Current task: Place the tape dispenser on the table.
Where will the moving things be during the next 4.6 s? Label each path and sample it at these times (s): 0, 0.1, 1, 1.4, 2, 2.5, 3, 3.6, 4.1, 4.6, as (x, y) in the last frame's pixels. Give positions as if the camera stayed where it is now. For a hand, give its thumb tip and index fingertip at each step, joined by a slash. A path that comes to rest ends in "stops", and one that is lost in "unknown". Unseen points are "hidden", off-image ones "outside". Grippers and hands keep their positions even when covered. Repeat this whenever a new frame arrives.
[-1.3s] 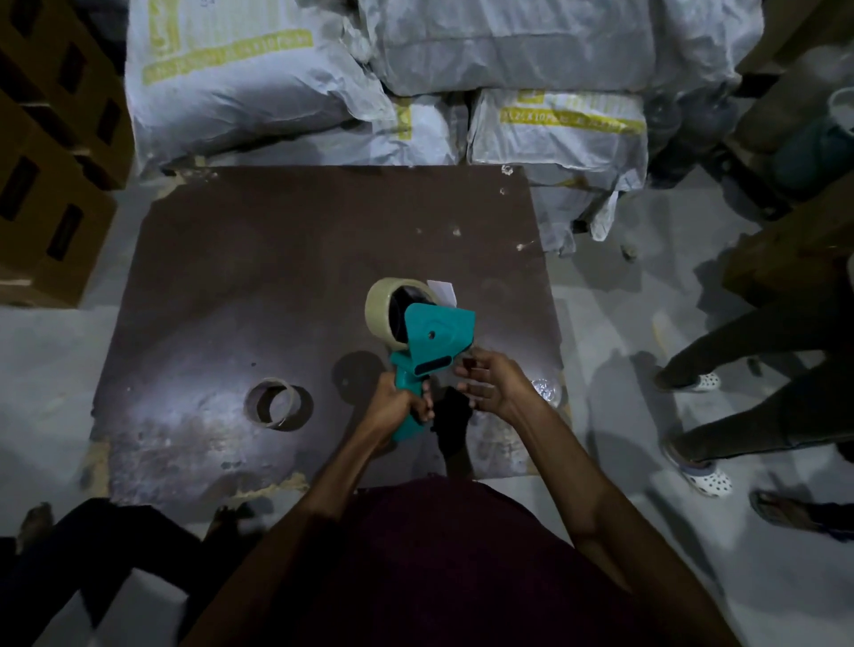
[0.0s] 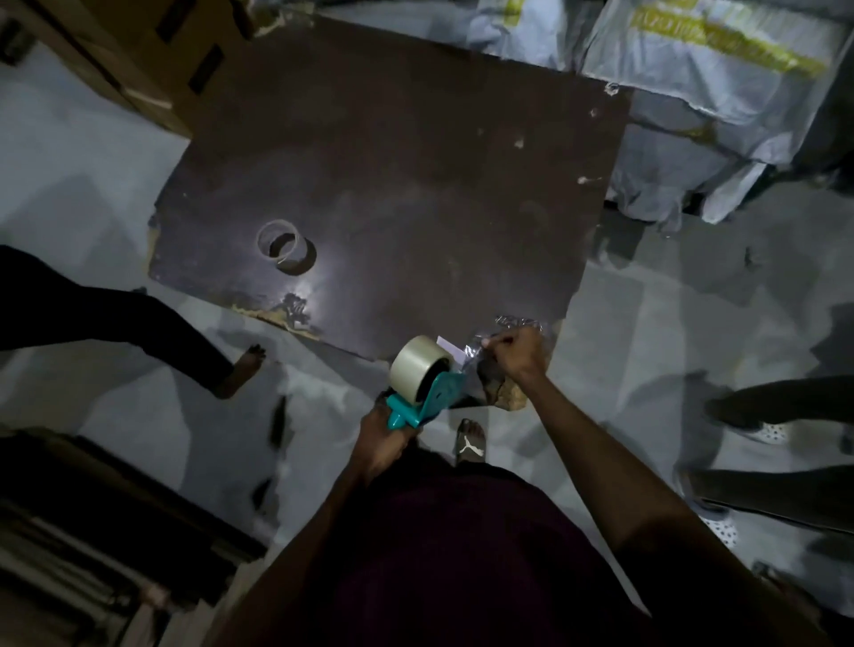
teal tape dispenser with tape roll: (424, 386) (426, 387) (428, 390) (430, 392) (428, 400) (430, 409) (435, 403) (434, 405) (436, 409) (409, 445)
left hand: (420, 429)/(409, 430) (422, 429)/(412, 434) (425, 432)/(421, 427) (424, 435)/(420, 436) (412, 449)/(412, 447) (410, 453)/(402, 443) (421, 451)/(403, 436) (429, 456)/(414, 445) (433, 459)/(422, 453) (408, 488)/(391, 479)
right hand: (482, 341)/(489, 342) (482, 340)/(488, 341) (490, 338)/(492, 328) (483, 386)/(473, 341) (470, 385)/(471, 340) (468, 386)/(472, 340) (470, 392)/(471, 339) (462, 390)/(473, 340) (469, 387)/(472, 340) (474, 390)/(472, 339)

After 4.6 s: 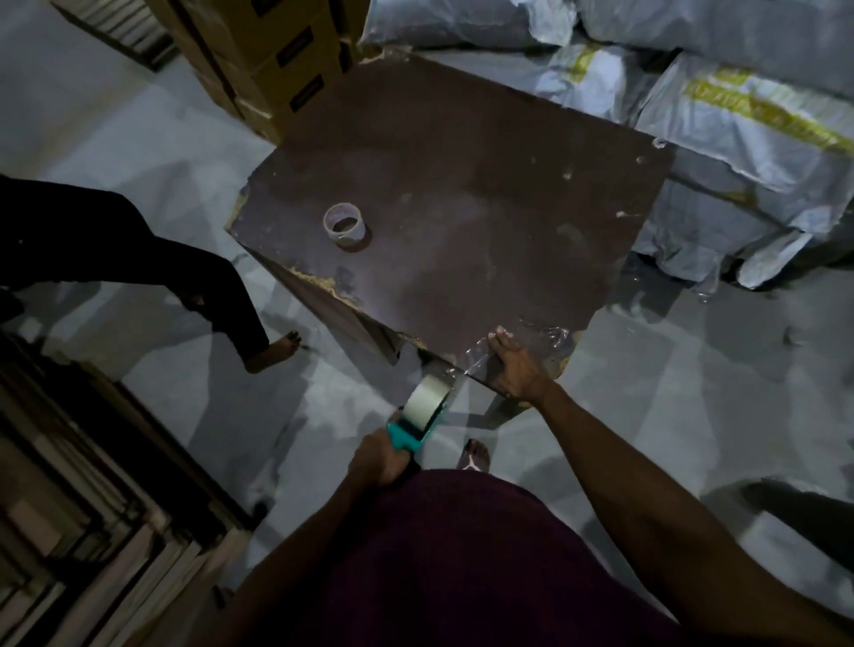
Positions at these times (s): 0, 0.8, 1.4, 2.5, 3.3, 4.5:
teal tape dispenser with tape roll: (422, 412) (416, 323) (455, 314) (456, 274) (465, 206) (485, 192)
left hand: (413, 448)/(399, 441) (439, 359)/(437, 354) (456, 351)/(457, 353) (445, 293)/(453, 302) (454, 227)/(458, 240) (472, 212)/(474, 217)
right hand: (490, 378)/(496, 333) (486, 372)/(474, 349) (474, 329)/(467, 325) (479, 295)/(477, 282) (468, 235)/(472, 222) (486, 230)/(486, 220)

